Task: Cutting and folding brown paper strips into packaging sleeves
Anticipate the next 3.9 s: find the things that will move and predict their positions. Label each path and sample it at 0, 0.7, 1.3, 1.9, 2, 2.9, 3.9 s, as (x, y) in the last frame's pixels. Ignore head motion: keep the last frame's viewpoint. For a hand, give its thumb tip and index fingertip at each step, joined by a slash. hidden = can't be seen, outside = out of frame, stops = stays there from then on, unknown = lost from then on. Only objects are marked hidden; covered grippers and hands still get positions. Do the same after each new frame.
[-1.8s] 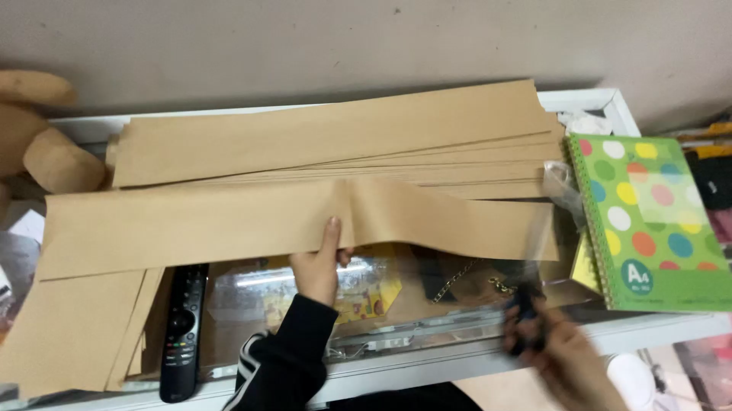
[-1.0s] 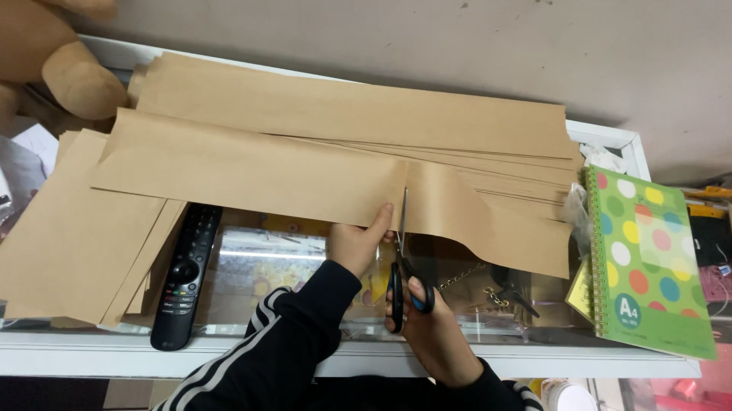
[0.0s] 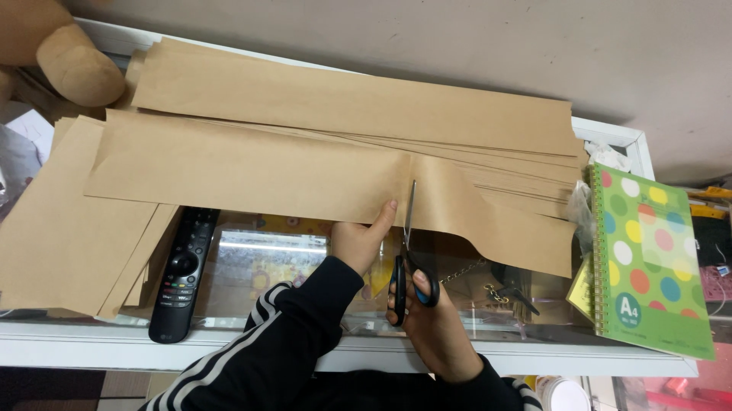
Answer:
black and blue scissors: (405, 256) (403, 255) (405, 255) (406, 257) (407, 257) (406, 249) (411, 239)

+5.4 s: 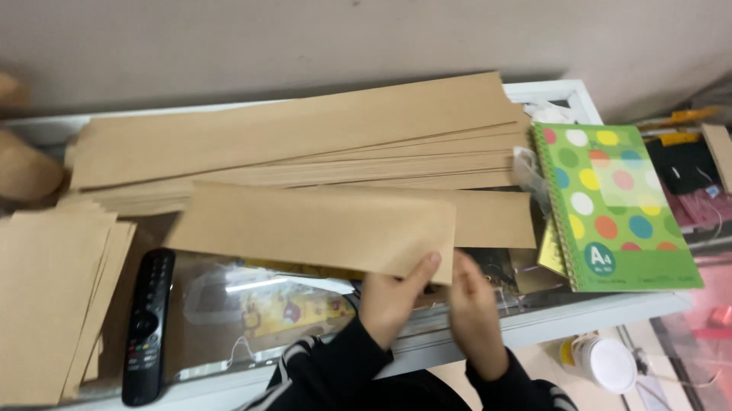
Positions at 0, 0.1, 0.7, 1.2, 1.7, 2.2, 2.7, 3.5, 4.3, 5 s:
brown paper strip: (320, 231) (356, 241) (405, 283) (386, 189) (387, 181) (414, 204) (421, 209) (418, 215) (431, 250) (431, 258)
left hand: (434, 258)/(427, 242) (454, 282)/(447, 264) (371, 271)/(385, 254) (349, 174)/(370, 172) (380, 182)/(370, 171) (389, 182)/(397, 191) (400, 185)/(401, 199) (399, 187)/(403, 197) (431, 212)/(425, 225) (435, 222)/(431, 235)
right hand: (450, 266)/(443, 249) (465, 261)/(468, 231) (433, 278)/(419, 269) (397, 211)/(404, 212) (428, 177)/(450, 151) (427, 183)/(425, 180) (442, 171)/(437, 176) (444, 172)/(437, 184) (450, 189)/(448, 180) (456, 193)/(453, 189)

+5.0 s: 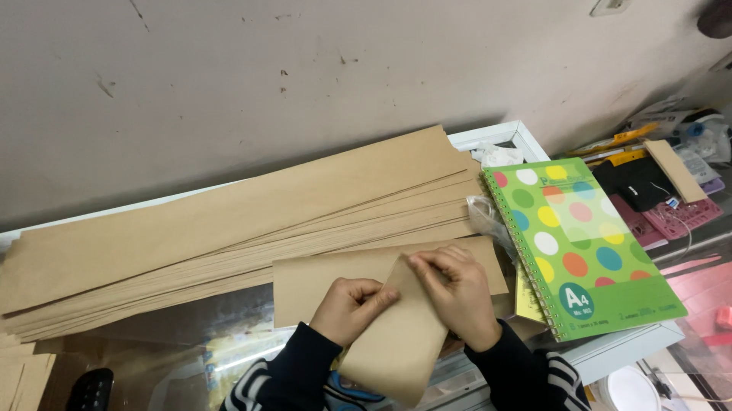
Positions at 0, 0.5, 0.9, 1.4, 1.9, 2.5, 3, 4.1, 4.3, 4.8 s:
brown paper strip: (397, 337) (406, 292) (429, 317) (422, 317) (401, 339) (409, 339) (405, 337) (418, 319) (429, 310) (464, 249)
left hand: (397, 293)/(396, 307) (366, 274)/(360, 262) (447, 335)/(446, 297) (436, 342)/(422, 300) (467, 351)/(457, 301) (399, 349)/(378, 306) (396, 348)/(350, 308) (392, 294)/(391, 296) (389, 292)/(390, 293) (383, 295)/(381, 264)
right hand: (409, 262)/(407, 257) (472, 265)/(465, 264) (469, 289)/(468, 290) (463, 291)/(463, 293) (457, 307)/(458, 306) (453, 309)/(457, 310) (454, 311)/(457, 311) (390, 288)/(389, 284) (386, 281)/(391, 280) (494, 222)/(491, 227)

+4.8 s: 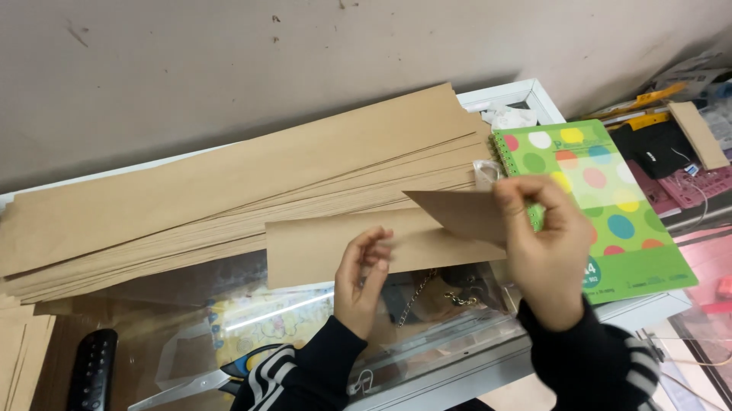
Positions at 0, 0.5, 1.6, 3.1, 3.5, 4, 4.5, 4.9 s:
black and blue scissors: (222, 376) (222, 376) (222, 376) (222, 376) (222, 376) (222, 376) (371, 332) (397, 331)
brown paper strip: (469, 215) (422, 275) (395, 249) (391, 224) (333, 206) (135, 246) (242, 218) (365, 184)
left hand: (383, 261)/(381, 230) (392, 265)/(385, 245) (324, 226)/(321, 224) (371, 260)/(383, 239) (310, 222)/(310, 222) (182, 221)/(159, 219) (296, 217)/(285, 215) (368, 194)/(360, 187)
right hand: (503, 185)/(499, 191) (445, 266)/(439, 267) (481, 275)/(493, 234) (462, 205)/(457, 194) (449, 211)/(424, 223) (263, 398)/(267, 382) (398, 357)/(393, 331) (411, 363)/(409, 335)

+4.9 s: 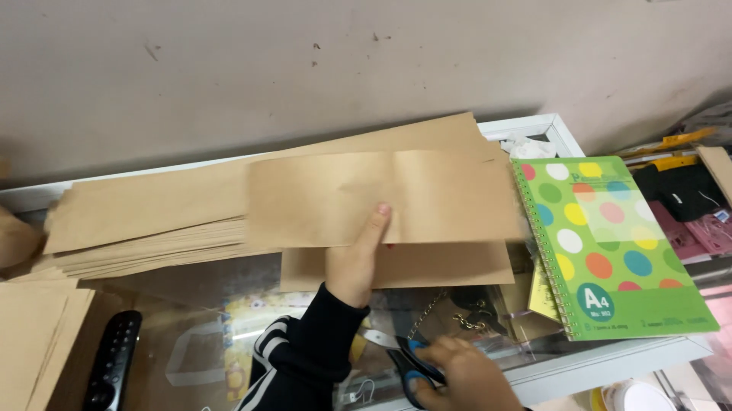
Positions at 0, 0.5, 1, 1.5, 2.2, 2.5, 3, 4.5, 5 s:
black and blue scissors: (403, 352) (422, 322) (398, 308) (393, 287) (394, 287) (395, 286) (394, 288) (391, 281) (385, 281)
brown paper strip: (383, 199) (339, 214) (334, 215) (340, 220) (341, 219) (340, 219) (339, 218) (342, 218) (328, 216)
left hand: (385, 208)/(378, 201) (350, 219)/(348, 229) (355, 219)/(366, 245) (363, 225)/(372, 233) (365, 226)/(374, 237) (364, 225)/(371, 234) (363, 225)/(369, 232) (359, 228)/(366, 228) (358, 225)/(353, 260)
right hand: (414, 381)/(415, 352) (420, 374)/(416, 362) (421, 331)/(403, 335) (411, 310)/(395, 317) (406, 312)/(393, 318) (401, 313)/(386, 322) (401, 316)/(389, 323) (397, 309)/(384, 317) (393, 310)/(382, 316)

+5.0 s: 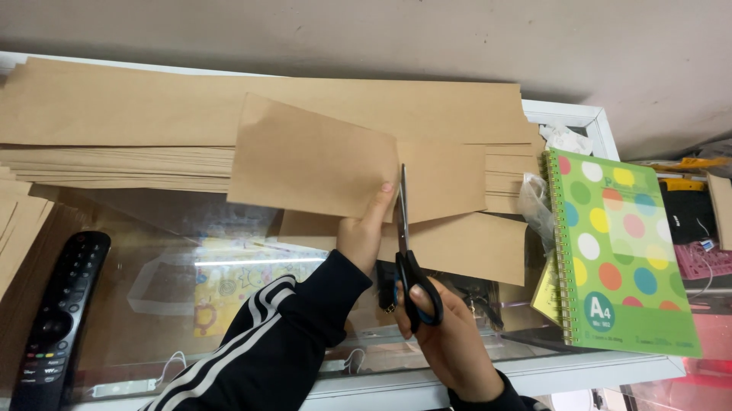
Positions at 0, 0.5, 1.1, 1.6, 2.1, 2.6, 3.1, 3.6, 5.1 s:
black and blue scissors: (405, 253) (401, 255) (401, 254) (398, 253) (398, 252) (406, 245) (409, 243) (411, 241) (526, 262)
brown paper strip: (359, 169) (362, 170) (361, 173) (362, 175) (363, 174) (374, 175) (373, 177) (376, 179) (352, 188)
left hand: (391, 187)/(378, 226) (381, 187)/(391, 193) (377, 184)/(386, 186) (377, 185)/(388, 186) (378, 184)/(392, 189) (382, 188)/(398, 196) (382, 190)/(397, 196) (384, 192)/(397, 194) (400, 194)/(379, 204)
right hand: (416, 289)/(398, 292) (413, 289)/(399, 298) (408, 290)/(393, 296) (406, 288)/(390, 296) (404, 288)/(391, 296) (411, 280)/(398, 284) (415, 278)/(401, 280) (416, 274)/(402, 277) (510, 265)/(518, 249)

